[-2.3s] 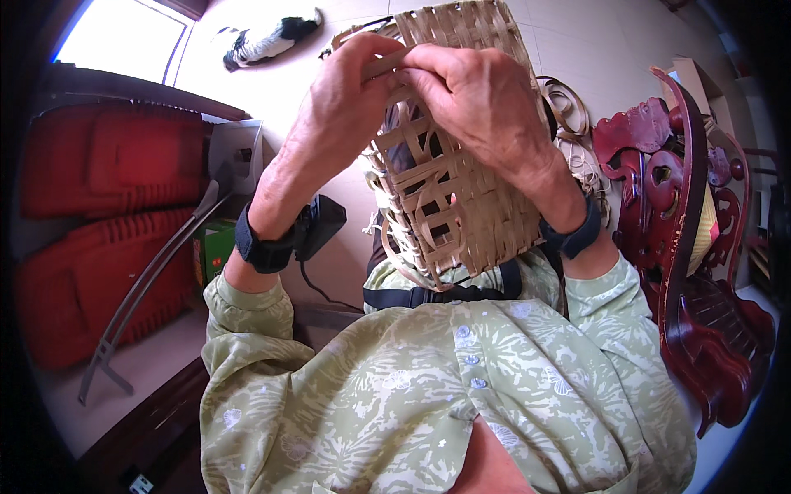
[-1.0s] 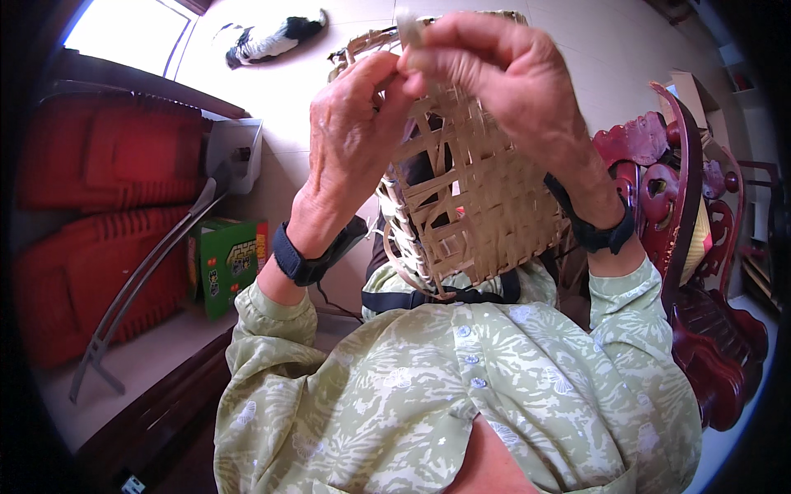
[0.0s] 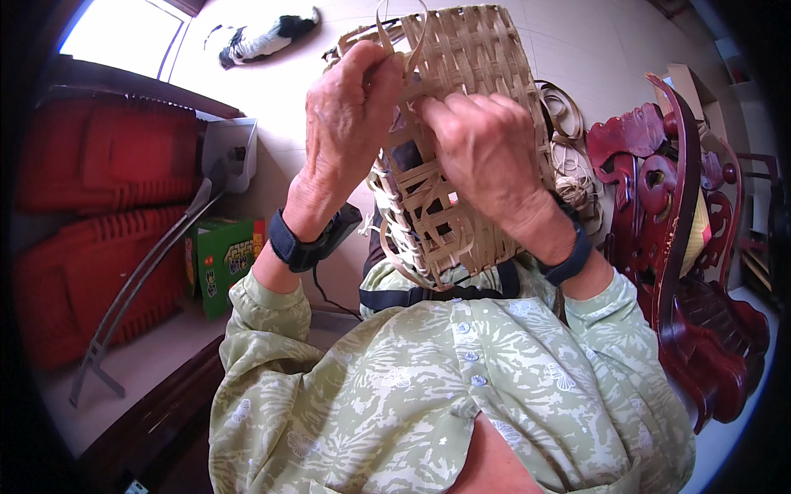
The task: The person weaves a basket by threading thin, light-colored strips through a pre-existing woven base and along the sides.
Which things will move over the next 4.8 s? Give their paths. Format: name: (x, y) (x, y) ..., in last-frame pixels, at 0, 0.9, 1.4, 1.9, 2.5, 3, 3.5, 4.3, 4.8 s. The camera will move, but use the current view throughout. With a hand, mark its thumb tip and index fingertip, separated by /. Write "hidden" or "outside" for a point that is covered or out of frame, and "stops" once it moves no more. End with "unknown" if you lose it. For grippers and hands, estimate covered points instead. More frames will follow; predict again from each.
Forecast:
woven basket: (435, 167) (447, 150) (452, 148) (450, 137) (461, 144) (466, 142) (471, 148) (463, 149) (457, 152)
thin light-colored weaving strip: (414, 52) (380, 28) (420, 38) (404, 10) (441, 19) (574, 31) (438, 55) (443, 57) (487, 122)
left hand: (394, 66)/(386, 76) (383, 69)/(372, 71) (385, 70)/(374, 67) (384, 73)/(376, 80) (391, 65)/(383, 72) (396, 62)/(394, 62) (399, 64)/(395, 66) (366, 62)/(351, 7) (388, 59)/(392, 15)
right hand: (433, 117)/(433, 114) (408, 64)/(404, 68) outside (423, 62)/(432, 54) outside unknown

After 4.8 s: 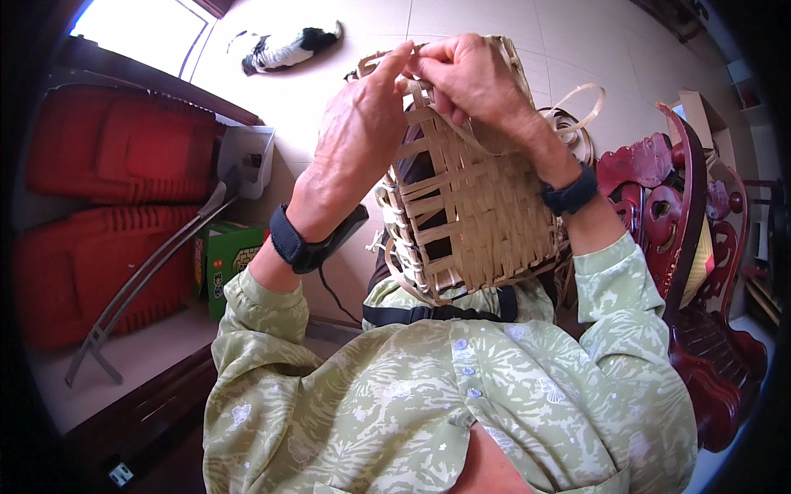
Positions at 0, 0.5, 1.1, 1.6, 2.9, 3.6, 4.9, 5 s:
woven basket: (463, 179) (450, 171) (455, 178) (459, 188) (477, 190) stops
thin light-colored weaving strip: (494, 151) (540, 128) (446, 134) (451, 160) (478, 183) (438, 180) (414, 150) (403, 149)
left hand: (403, 86)/(409, 42) (378, 49)/(379, 30) (404, 77)/(392, 53) (432, 78)/(424, 59) (402, 73)/(404, 61) (401, 48)/(387, 31) (400, 33)/(400, 46) (396, 33)/(397, 42)
right hand: (417, 62)/(414, 81) (405, 74)/(411, 84) (396, 75)/(403, 95) (421, 65)/(416, 86) (425, 40)/(424, 39) (412, 42)/(427, 43) (412, 58)/(422, 34) (409, 53)/(409, 40)

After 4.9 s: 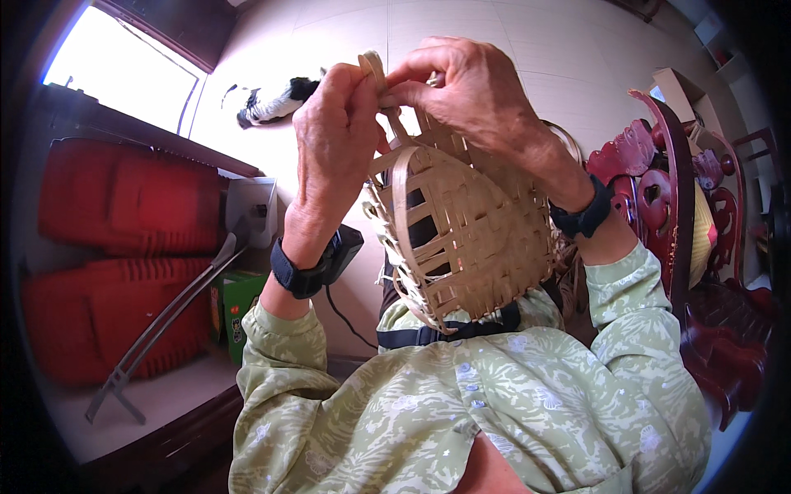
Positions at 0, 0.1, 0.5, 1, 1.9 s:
woven basket: (460, 204) (461, 205) (464, 196) (456, 174) (455, 206)
thin light-colored weaving strip: (400, 179) (391, 180) (356, 202) (382, 265) (445, 97)
right hand: (388, 100)/(394, 77) (384, 97)/(384, 85) outside (421, 211)/(429, 208) (455, 90)/(447, 76)

